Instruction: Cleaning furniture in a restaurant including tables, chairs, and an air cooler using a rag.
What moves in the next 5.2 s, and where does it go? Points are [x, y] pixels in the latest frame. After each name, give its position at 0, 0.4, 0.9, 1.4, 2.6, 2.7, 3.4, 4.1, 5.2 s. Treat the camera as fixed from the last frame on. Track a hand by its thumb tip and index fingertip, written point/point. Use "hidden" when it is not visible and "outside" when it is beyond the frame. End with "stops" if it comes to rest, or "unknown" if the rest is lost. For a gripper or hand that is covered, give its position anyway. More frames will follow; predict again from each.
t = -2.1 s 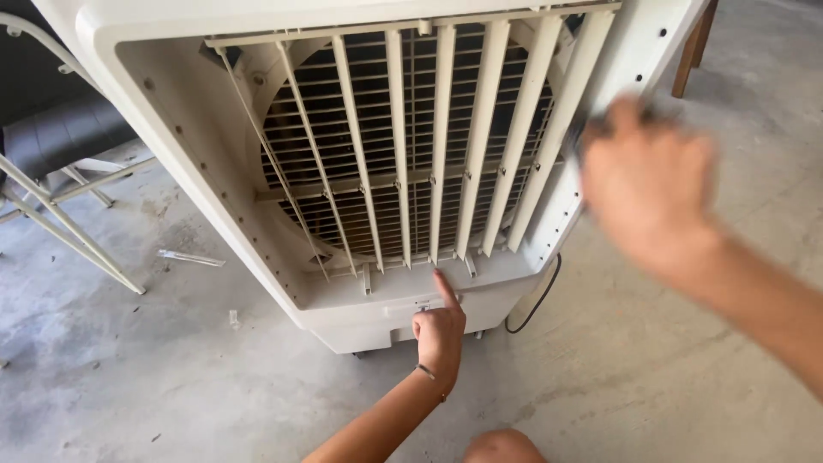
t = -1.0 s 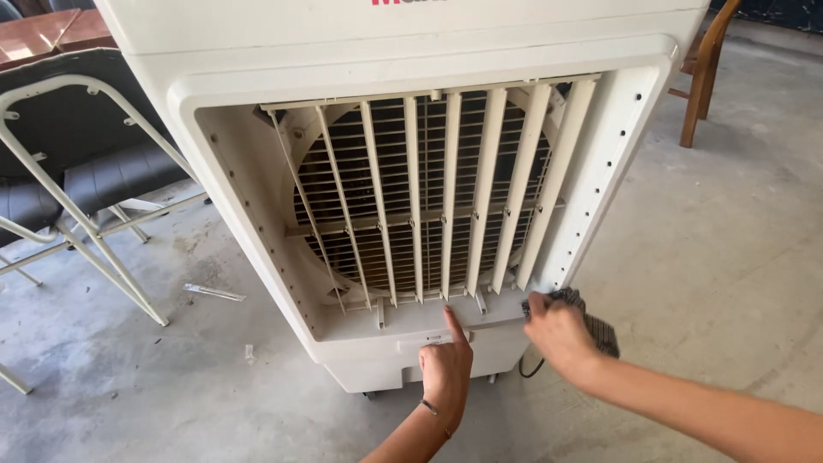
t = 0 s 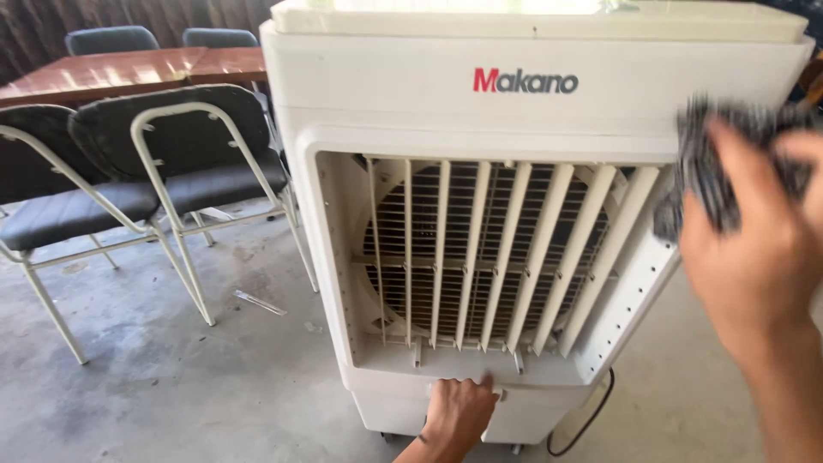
black and white checkered rag: [727, 161] [411, 96] [494, 68] [374, 361] [595, 403] [546, 403] [437, 413] [519, 428] [450, 438]
left hand: [486, 402]/[477, 359] [455, 331]/[441, 289] [378, 339]/[326, 311] [366, 409]/[356, 414] [368, 355]/[332, 337] [367, 355]/[330, 337] [363, 359]/[330, 333] [366, 358]/[328, 335] [374, 354]/[331, 333]
right hand: [707, 203]/[721, 157] [416, 131]/[395, 104] [484, 121]/[472, 73] [339, 375]/[343, 366] [574, 414]/[587, 408] [526, 426]/[537, 417] [422, 419]/[425, 409] [513, 433]/[529, 422] [452, 456]/[444, 438]

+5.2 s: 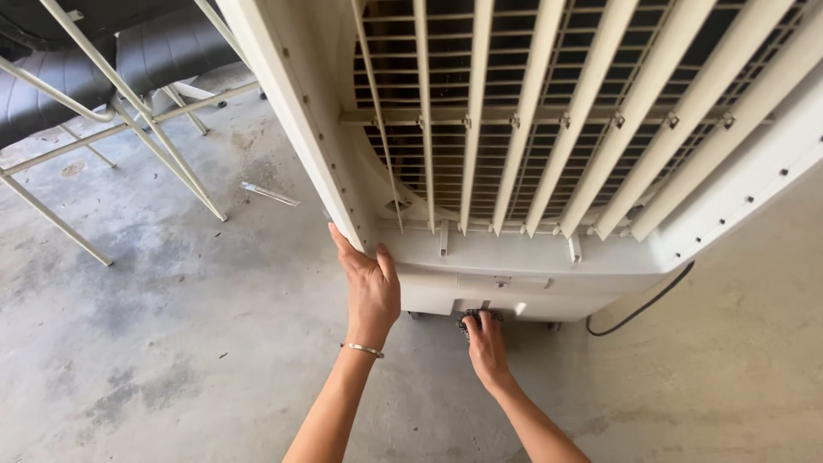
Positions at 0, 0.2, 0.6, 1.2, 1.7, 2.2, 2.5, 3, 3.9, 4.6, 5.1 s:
black and white checkered rag: [473, 319] [481, 310] [466, 325] [662, 257] [806, 255] [665, 166] [575, 204] outside [555, 245] [636, 103] [732, 10]
white Makano air cooler: [514, 122] [514, 122] [514, 122] [553, 108] [481, 56] [447, 30] outside outside [455, 25] [458, 2] [460, 4]
left hand: [381, 246]/[326, 225] [381, 245]/[325, 226] [380, 247]/[327, 225] [367, 245]/[325, 214] [349, 196]/[292, 186] [639, 165]/[596, 122] [587, 141]/[533, 147] [475, 209]/[426, 214] [462, 216]/[445, 210] [460, 233]/[446, 237] [491, 227]/[473, 226]
right hand: [476, 334]/[467, 319] [480, 321]/[485, 298] [467, 331]/[463, 308] [621, 255]/[676, 249] [777, 271]/outside [638, 190]/[657, 168] [560, 233]/[585, 207] outside [558, 252]/[572, 230] [638, 127]/[643, 113] [779, 8]/outside

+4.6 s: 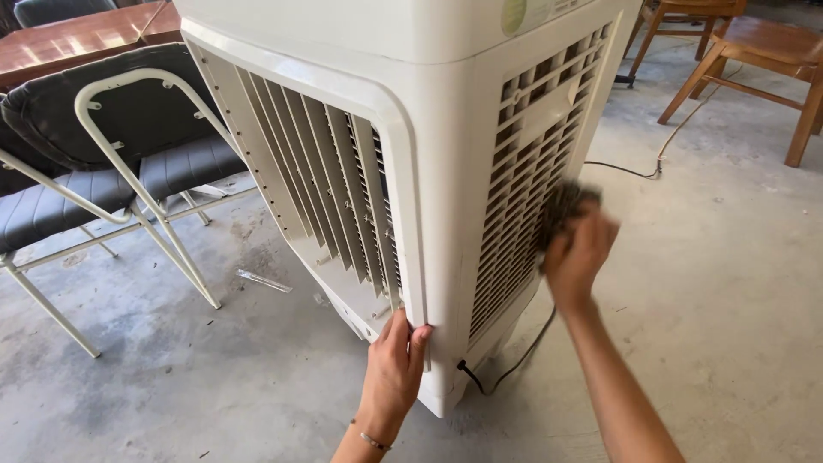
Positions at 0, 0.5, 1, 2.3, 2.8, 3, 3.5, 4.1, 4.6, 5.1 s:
black and white checkered rag: [563, 215] [611, 160] [526, 332] [490, 307] [599, 291] [688, 279] [472, 386] [375, 167] [454, 379] [386, 339]
white Makano air cooler: [411, 167] [415, 165] [423, 183] [456, 192] [470, 186] [494, 192] [470, 242] stops
left hand: [426, 323]/[416, 325] [452, 317]/[438, 316] [455, 317]/[444, 311] [326, 283]/[299, 260] [451, 376]/[409, 349] [491, 396]/[446, 358] [440, 394]/[436, 372] [348, 378]/[341, 378] [345, 391]/[335, 392] [374, 394]/[367, 390]
right hand: [568, 232]/[568, 223] [641, 160]/[634, 149] [533, 337]/[535, 318] [492, 315]/[493, 310] [619, 298]/[620, 288] [715, 309]/[728, 297] [452, 412]/[451, 405] [327, 189]/[331, 176] [439, 408]/[434, 398] [407, 339]/[405, 332]

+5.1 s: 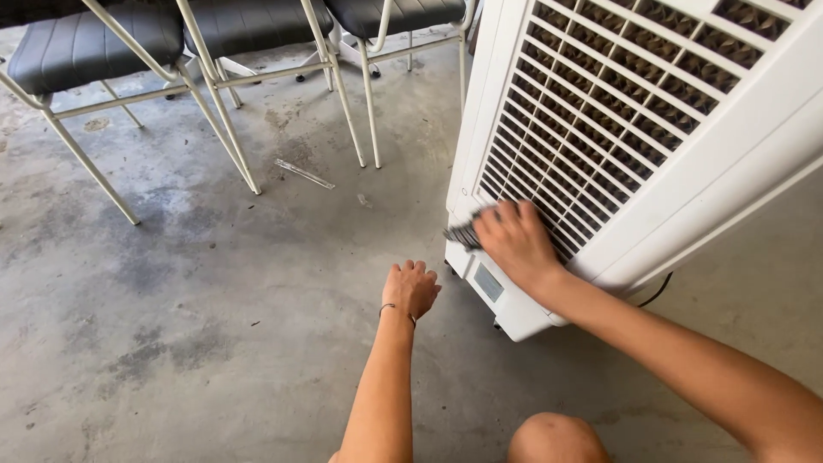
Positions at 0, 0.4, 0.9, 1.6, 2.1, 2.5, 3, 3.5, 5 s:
black and white checkered rag: [473, 231] [474, 239] [577, 344] [482, 283] [549, 356] [492, 226] [592, 303] [593, 339] [689, 246]
white Makano air cooler: [624, 141] [624, 141] [624, 141] [624, 141] [624, 141] [624, 141] [624, 141] [680, 84] [644, 108]
left hand: [437, 288]/[428, 284] [430, 290]/[419, 286] [433, 297]/[424, 292] [403, 327]/[389, 321] [438, 304]/[431, 288] [453, 289]/[452, 277] [514, 248]/[504, 199] [678, 271]/[693, 218] [472, 196]/[427, 151]
right hand: [496, 233]/[495, 227] [496, 236]/[500, 232] [538, 345]/[537, 331] [460, 278]/[458, 267] [537, 351]/[528, 337] [510, 237]/[497, 220] [603, 292]/[595, 291] [592, 332]/[589, 322] [679, 282]/[691, 251]

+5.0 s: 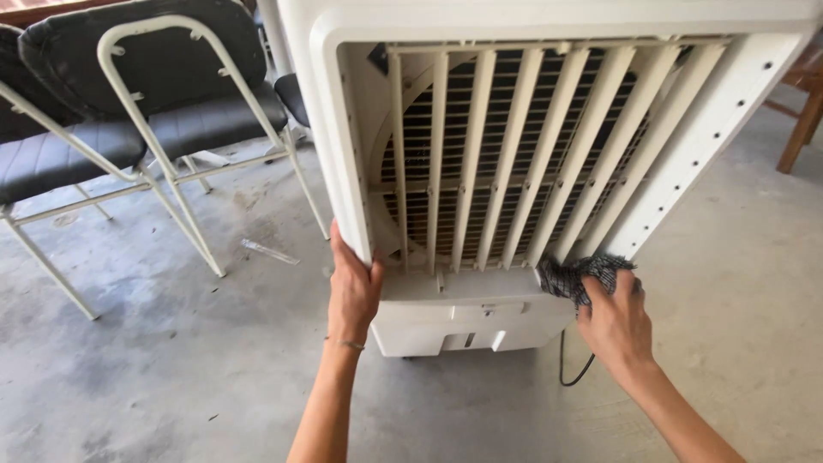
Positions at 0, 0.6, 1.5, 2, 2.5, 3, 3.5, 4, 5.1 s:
black and white checkered rag: [581, 277] [497, 281] [662, 307] outside outside outside outside outside outside
white Makano air cooler: [514, 167] [495, 170] [511, 154] outside outside outside outside outside [542, 38]
left hand: [375, 255]/[330, 221] [374, 256]/[331, 221] [369, 255]/[319, 212] outside outside outside outside outside outside
right hand: [580, 310]/[583, 280] [497, 314]/[495, 290] [666, 323]/[686, 302] outside outside outside outside outside outside

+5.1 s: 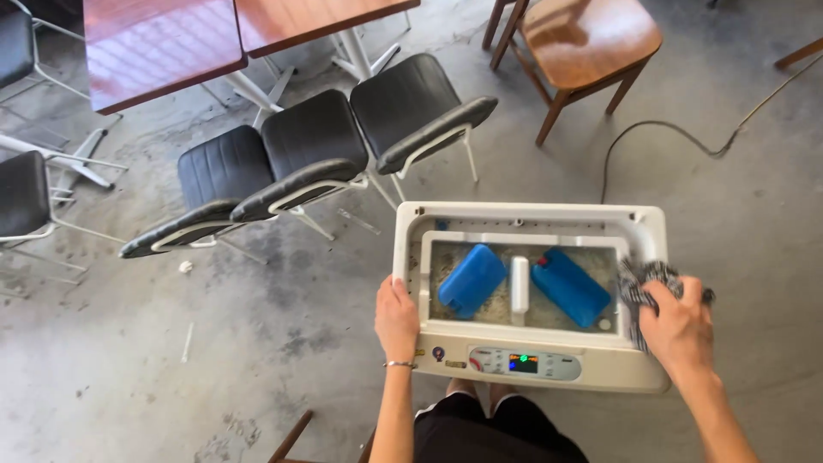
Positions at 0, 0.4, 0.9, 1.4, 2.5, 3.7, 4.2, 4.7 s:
black and white checkered rag: [653, 289] [649, 241] [656, 354] [656, 337] [650, 343] outside outside outside
white Makano air cooler: [530, 296] [532, 299] [523, 295] [523, 294] [488, 280] hidden hidden outside
left hand: [396, 283]/[393, 278] [400, 284]/[398, 274] [396, 278]/[396, 271] [496, 377]/[436, 310] [480, 354]/[434, 301] outside outside outside
right hand: [646, 309]/[645, 288] [656, 235]/[658, 224] [676, 352]/[675, 335] [684, 342]/[685, 328] [673, 343]/[677, 323] outside outside outside

